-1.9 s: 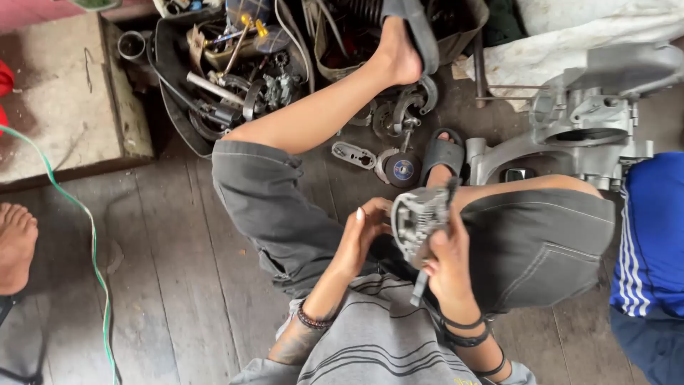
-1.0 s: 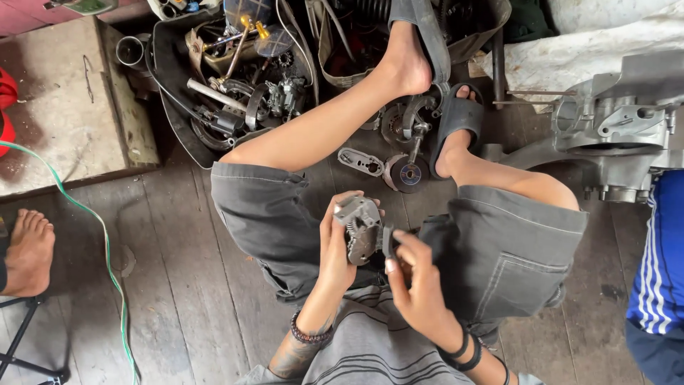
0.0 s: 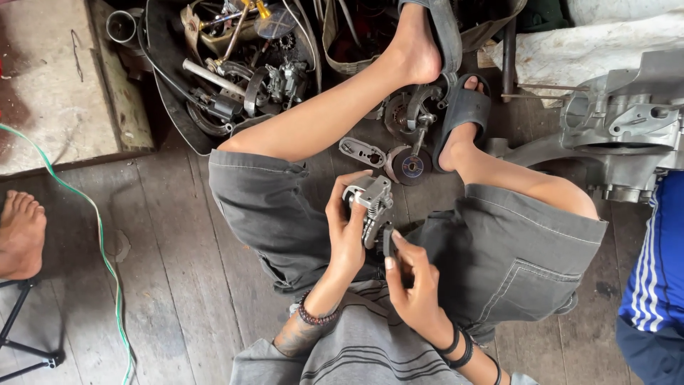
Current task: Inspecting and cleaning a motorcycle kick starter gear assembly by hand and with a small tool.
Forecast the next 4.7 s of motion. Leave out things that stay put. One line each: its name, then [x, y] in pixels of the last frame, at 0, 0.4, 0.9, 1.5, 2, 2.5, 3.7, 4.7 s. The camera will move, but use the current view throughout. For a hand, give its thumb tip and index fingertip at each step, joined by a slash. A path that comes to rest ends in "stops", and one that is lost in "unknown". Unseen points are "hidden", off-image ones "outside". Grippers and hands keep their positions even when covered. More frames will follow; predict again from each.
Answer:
small dark cleaning brush: [388, 243] [397, 234] [399, 237] [401, 228] [393, 238] [405, 226] [397, 229] [378, 256]
right hand: [390, 263]/[395, 237] [398, 253]/[406, 226] [398, 257]/[409, 232] [400, 248]/[412, 221] [393, 257]/[402, 232] [403, 245]/[414, 217] [398, 247]/[406, 221] [385, 274]/[385, 248]

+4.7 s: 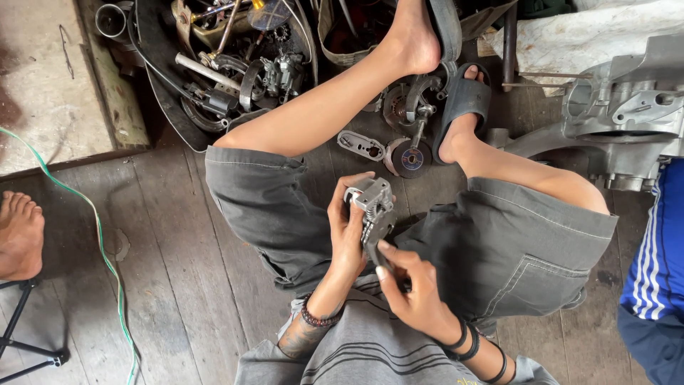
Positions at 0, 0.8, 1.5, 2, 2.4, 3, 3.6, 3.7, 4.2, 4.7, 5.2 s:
metal kick starter gear assembly: [373, 207] [374, 211] [373, 211] [375, 212] [378, 209] [382, 223] [377, 234] [376, 231] stops
small dark cleaning brush: [376, 253] [383, 248] [382, 246] [385, 245] [391, 241] [405, 241] [400, 255] [399, 254] stops
left hand: [365, 199]/[371, 178] [362, 193]/[374, 180] [356, 195]/[372, 180] [360, 195]/[375, 180] [366, 195]/[379, 179] [367, 209]/[386, 190] [362, 217]/[380, 202] [356, 215]/[373, 201] [360, 215]/[379, 201] [364, 206]/[356, 184] [360, 214]/[374, 200]
right hand: [383, 271]/[383, 246] [385, 263]/[386, 239] [388, 260]/[387, 234] [392, 259]/[388, 233] [398, 256]/[400, 228] [410, 255]/[412, 229] [405, 269]/[407, 243] [405, 267]/[407, 241] [403, 266]/[401, 242] stops

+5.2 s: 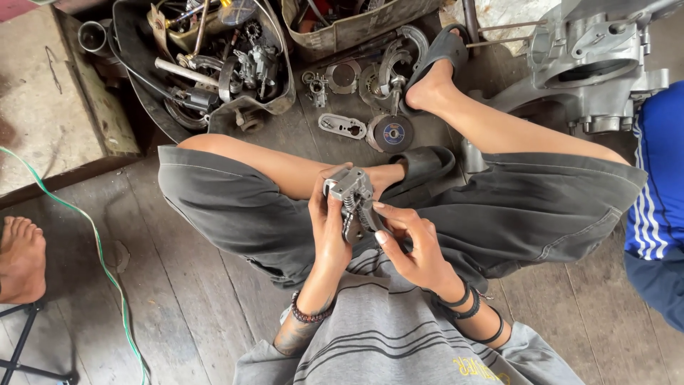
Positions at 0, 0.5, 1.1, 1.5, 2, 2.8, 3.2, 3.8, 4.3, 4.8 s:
metal kick starter gear assembly: [351, 197] [355, 199] [353, 202] [352, 202] [354, 208] [341, 212] [352, 204] [333, 197] [346, 195] [343, 193]
small dark cleaning brush: [370, 217] [376, 215] [371, 219] [371, 220] [374, 225] [359, 238] [376, 228] [356, 225] [383, 193] [369, 226]
left hand: [333, 184]/[346, 170] [341, 184]/[355, 170] [338, 186]/[353, 173] [335, 188]/[348, 176] [341, 189]/[357, 184] [323, 198]/[342, 185] [335, 191]/[346, 177] [317, 183]/[310, 166] [337, 182]/[340, 170] [334, 175]/[336, 164]
right hand: [380, 230]/[372, 204] [384, 227]/[379, 200] [379, 231]/[374, 205] [379, 232]/[374, 205] [380, 237]/[377, 211] [369, 247]/[359, 222] [384, 239]/[377, 214] [364, 240]/[357, 214] [390, 207]/[389, 178] [377, 241]/[375, 217]

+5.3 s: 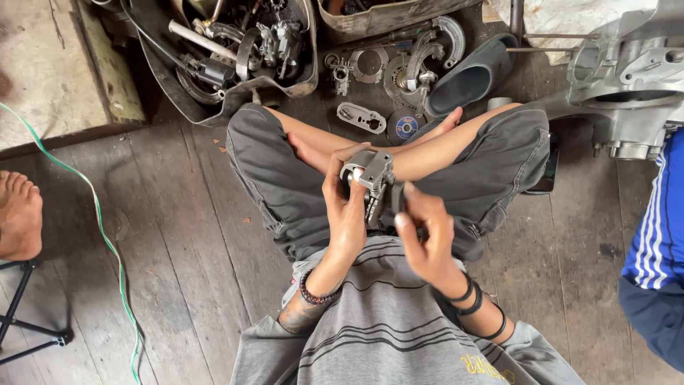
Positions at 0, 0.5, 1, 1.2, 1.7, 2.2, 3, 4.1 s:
metal kick starter gear assembly: [369, 180] [373, 168] [375, 167] [386, 172] [382, 166] [375, 171] [368, 175] [382, 173]
small dark cleaning brush: [398, 200] [404, 190] [396, 210] [424, 177] [397, 213] [376, 224] [541, 166] [513, 174]
left hand: [359, 165]/[368, 146] [364, 161]/[371, 132] [369, 163]/[373, 128] [381, 172]/[383, 134] [376, 165]/[379, 129] [360, 160]/[369, 137] [349, 162]/[363, 144] [372, 164]/[375, 143]
right hand: [405, 216]/[407, 187] [411, 204]/[414, 185] [404, 228]/[407, 200] [427, 195]/[430, 164] [383, 240]/[405, 199] [395, 244]/[378, 211] [527, 160]/[505, 172] [514, 191]/[483, 176]

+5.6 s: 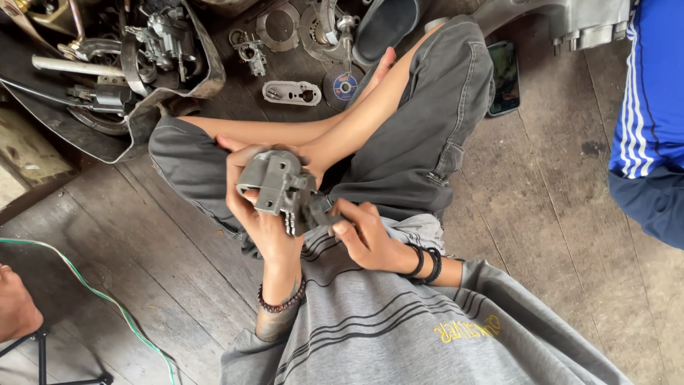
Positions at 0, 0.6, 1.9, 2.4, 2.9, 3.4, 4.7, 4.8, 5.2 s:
metal kick starter gear assembly: [276, 188] [289, 192] [288, 198] [277, 199] [288, 197] [296, 194] [279, 200] [306, 201] [304, 194]
small dark cleaning brush: [321, 216] [334, 207] [336, 211] [328, 223] [333, 220] [336, 214] [333, 212] [359, 187] [363, 183]
left hand: [242, 191]/[267, 152] [259, 199]/[279, 155] [267, 206]/[288, 160] [263, 211]/[272, 160] [273, 210]/[277, 162] [281, 210]/[283, 162] [295, 188]/[289, 163] [288, 210]/[303, 163] [296, 193]/[292, 160]
right hand: [336, 220]/[329, 234] [338, 218]/[332, 235] [344, 227]/[329, 238] [334, 235]/[333, 252] [342, 230]/[335, 250] [345, 224]/[343, 243] [342, 221]/[344, 237] [363, 198]/[352, 225] [365, 196]/[360, 220]

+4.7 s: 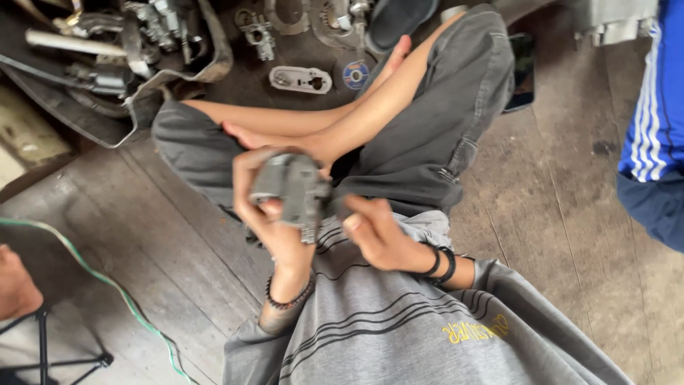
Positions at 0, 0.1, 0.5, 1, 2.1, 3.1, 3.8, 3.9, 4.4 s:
metal kick starter gear assembly: [290, 192] [317, 194] [314, 187] [287, 185] [277, 159] [274, 156] [283, 154] [295, 155] [295, 154]
small dark cleaning brush: [340, 206] [368, 181] [371, 178] [339, 164] [335, 137] [324, 158] [329, 157] [340, 143] [341, 150]
left hand: [309, 181]/[299, 154] [300, 204]/[314, 155] [307, 187]/[301, 152] [270, 179]/[277, 146] [272, 150]/[265, 118] [263, 143]/[263, 118] [270, 141]/[273, 112] [283, 142]/[290, 116] [289, 143]/[287, 117]
right hand: [349, 216]/[350, 231] [372, 193]/[359, 220] [373, 191]/[367, 215] [345, 188]/[333, 191] [342, 151]/[346, 172] [335, 170]/[346, 187] [339, 171]/[342, 187] [348, 156]/[356, 174] [346, 163]/[347, 183]

